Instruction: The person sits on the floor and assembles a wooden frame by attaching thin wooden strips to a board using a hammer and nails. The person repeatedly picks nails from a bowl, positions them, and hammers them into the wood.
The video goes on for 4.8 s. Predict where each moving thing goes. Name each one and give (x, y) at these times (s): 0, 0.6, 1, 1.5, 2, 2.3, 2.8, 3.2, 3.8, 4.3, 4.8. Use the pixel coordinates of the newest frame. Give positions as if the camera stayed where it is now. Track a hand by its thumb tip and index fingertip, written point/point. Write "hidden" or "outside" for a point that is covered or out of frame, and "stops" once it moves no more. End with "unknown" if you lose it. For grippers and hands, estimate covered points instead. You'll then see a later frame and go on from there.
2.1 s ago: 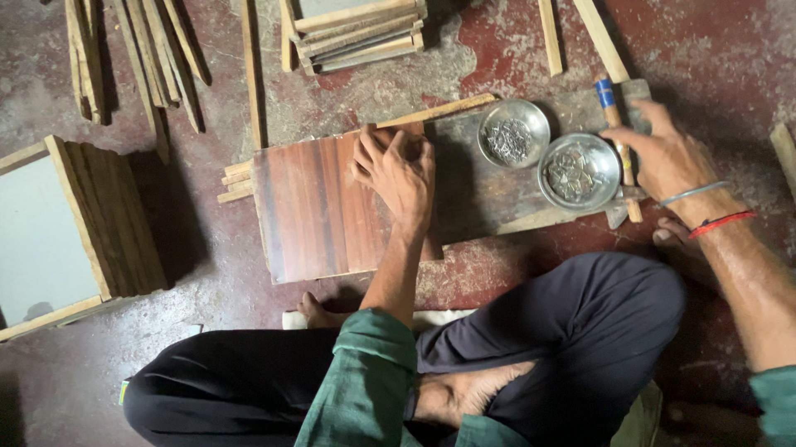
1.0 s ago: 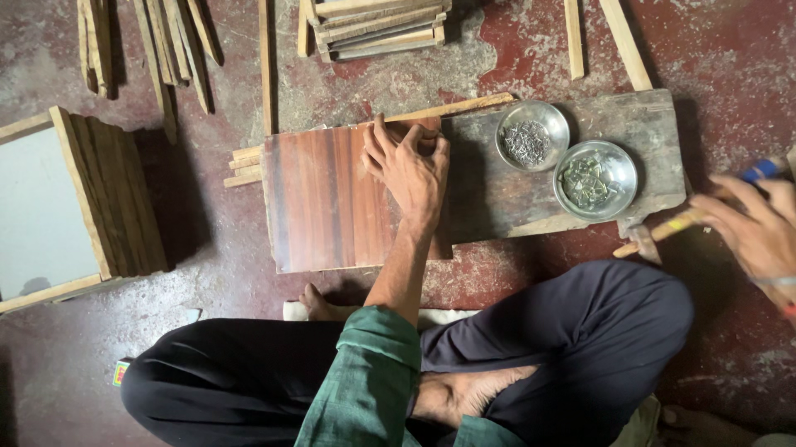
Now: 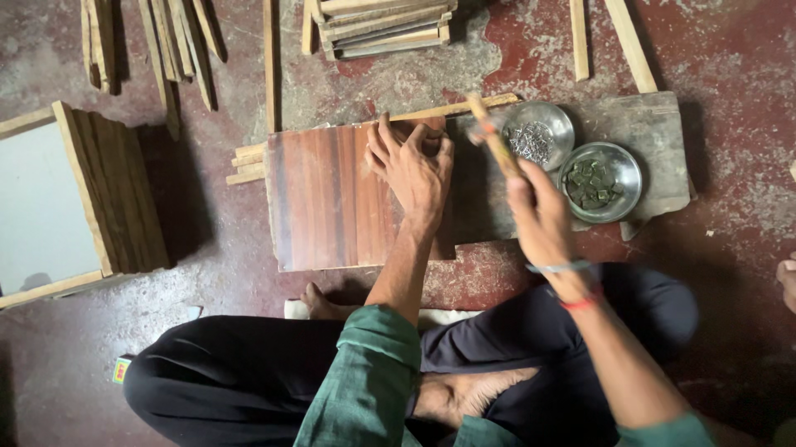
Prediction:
hammer with colorful wooden handle: (501, 151) (465, 143) (472, 135) (468, 140) (466, 142) (464, 143) (470, 140) (465, 142) (479, 148) (482, 134) (440, 101)
right hand: (512, 182)/(510, 164) (473, 161)/(478, 143) (480, 157)/(483, 138) (476, 160)/(482, 141) (474, 164)/(481, 142) (474, 163)/(479, 143) (477, 160)/(483, 141) (473, 162)/(479, 142) (484, 166)/(477, 155) (461, 154)/(465, 157) (434, 120)/(441, 114)

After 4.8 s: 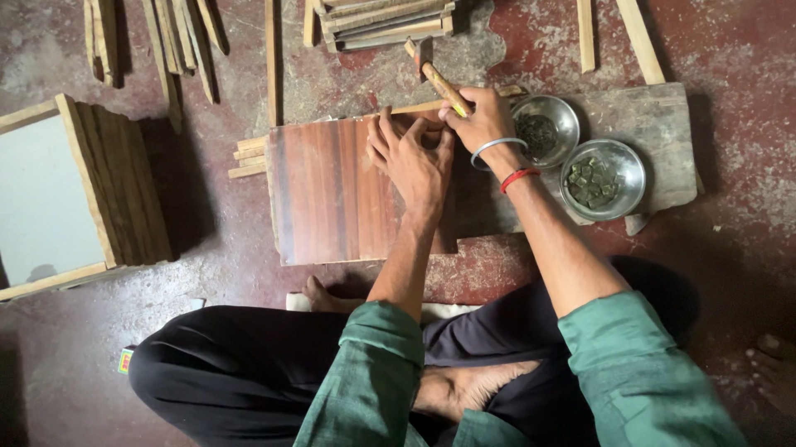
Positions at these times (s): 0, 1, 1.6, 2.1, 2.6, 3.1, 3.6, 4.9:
hammer with colorful wooden handle: (448, 92) (453, 83) (491, 224) (484, 226) (486, 223) (480, 228) (492, 224) (511, 223)
left hand: (449, 136)/(432, 131) (457, 227)/(454, 218) (458, 218)/(455, 209) (460, 219)/(455, 216) (461, 220)/(454, 218) (460, 222)/(453, 220) (459, 224)/(453, 216) (446, 216)/(443, 207)
right hand: (442, 112)/(449, 105) (446, 101)/(457, 95) (497, 240)/(503, 214) (488, 243)/(494, 216) (487, 243)/(497, 217) (487, 247)/(495, 221) (490, 247)/(500, 222) (505, 234)/(499, 224)

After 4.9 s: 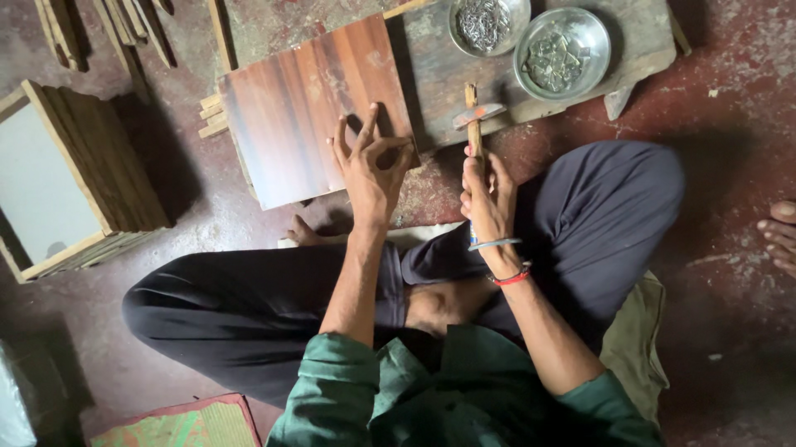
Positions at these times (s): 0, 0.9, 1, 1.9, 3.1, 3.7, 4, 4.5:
hammer with colorful wooden handle: (475, 149) (442, 158) (437, 155) (437, 147) (442, 147) (447, 149) (445, 147) (439, 159)
left hand: (411, 152)/(407, 144) (419, 181)/(409, 122) stops
right hand: (468, 161)/(464, 153) (442, 178)/(449, 150) (438, 174)/(445, 145) (443, 179)/(441, 150) (444, 178)/(447, 147) (447, 175)/(451, 147) (443, 169)/(448, 143) (442, 176)/(446, 148)

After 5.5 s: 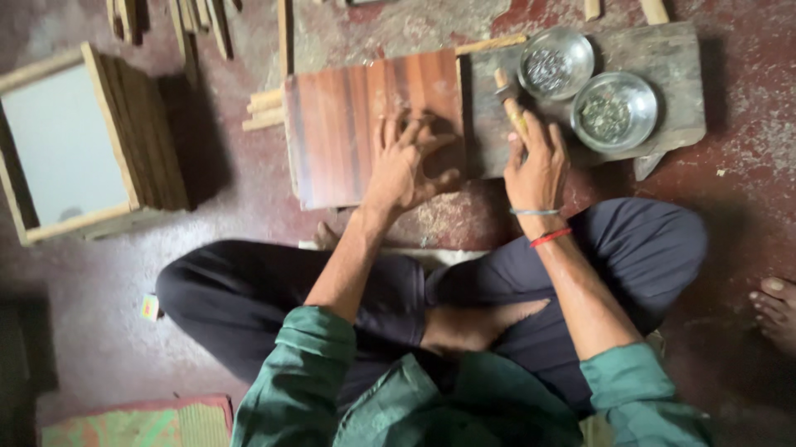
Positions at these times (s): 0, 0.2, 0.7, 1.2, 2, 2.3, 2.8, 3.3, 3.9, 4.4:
hammer with colorful wooden handle: (516, 118) (521, 114) (510, 115) (492, 121) stops
reddish wood-grain board: (374, 128) (374, 128) (371, 136) (359, 143) (352, 144) (352, 144) (350, 144) (354, 143) (356, 143) (361, 141)
left hand: (452, 178)/(447, 138) (443, 107)/(433, 62) (439, 88)/(435, 66) (434, 95)/(428, 69) (432, 95)/(424, 68) (431, 95)/(427, 68) (430, 95)/(425, 67) (431, 95)/(428, 67) (429, 108)/(431, 94) (434, 108)/(435, 95)
right hand: (514, 138)/(526, 115) (512, 130)/(525, 111) (502, 138)/(509, 123) (439, 121)/(453, 95) (438, 118)/(445, 91) (439, 117)/(445, 92) (436, 118)/(443, 93) (439, 119)/(445, 92) (504, 107)/(499, 91) (514, 124)/(512, 125)

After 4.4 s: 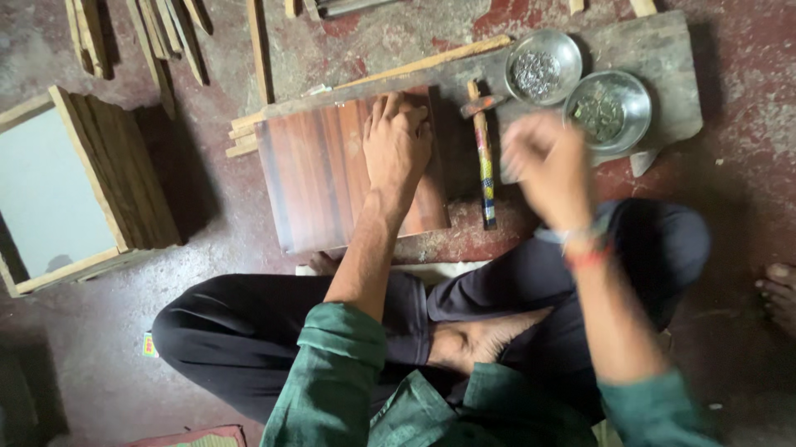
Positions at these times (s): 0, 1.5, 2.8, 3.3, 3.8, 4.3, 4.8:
reddish wood-grain board: (352, 170) (352, 107) stops
left hand: (424, 127)/(424, 114) (415, 178)/(437, 157) (402, 189)/(418, 166) (408, 189)/(420, 167) (390, 195)/(417, 169) (409, 187)/(420, 172) (411, 185)/(419, 170)
right hand: (506, 141)/(505, 142) (465, 157)/(464, 144) (441, 181)/(435, 165) (443, 180)/(439, 162) (521, 112)/(516, 117) (568, 57)/(560, 54) (581, 46)/(574, 31)

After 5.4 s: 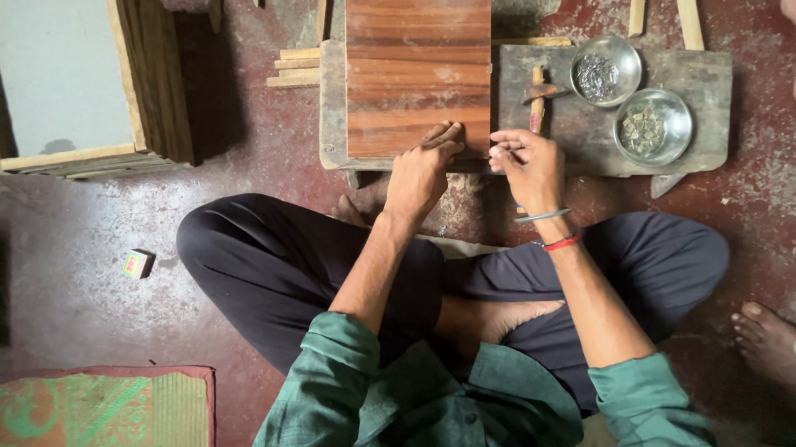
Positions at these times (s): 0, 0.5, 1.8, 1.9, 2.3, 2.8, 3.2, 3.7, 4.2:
right hand: (493, 148)/(492, 135) (480, 143)/(481, 128) (457, 197)/(479, 159) (457, 198)/(479, 160) (450, 204)/(479, 162) (449, 197)/(474, 160) (442, 204)/(481, 158) (455, 197)/(475, 155) (468, 177)/(473, 146)

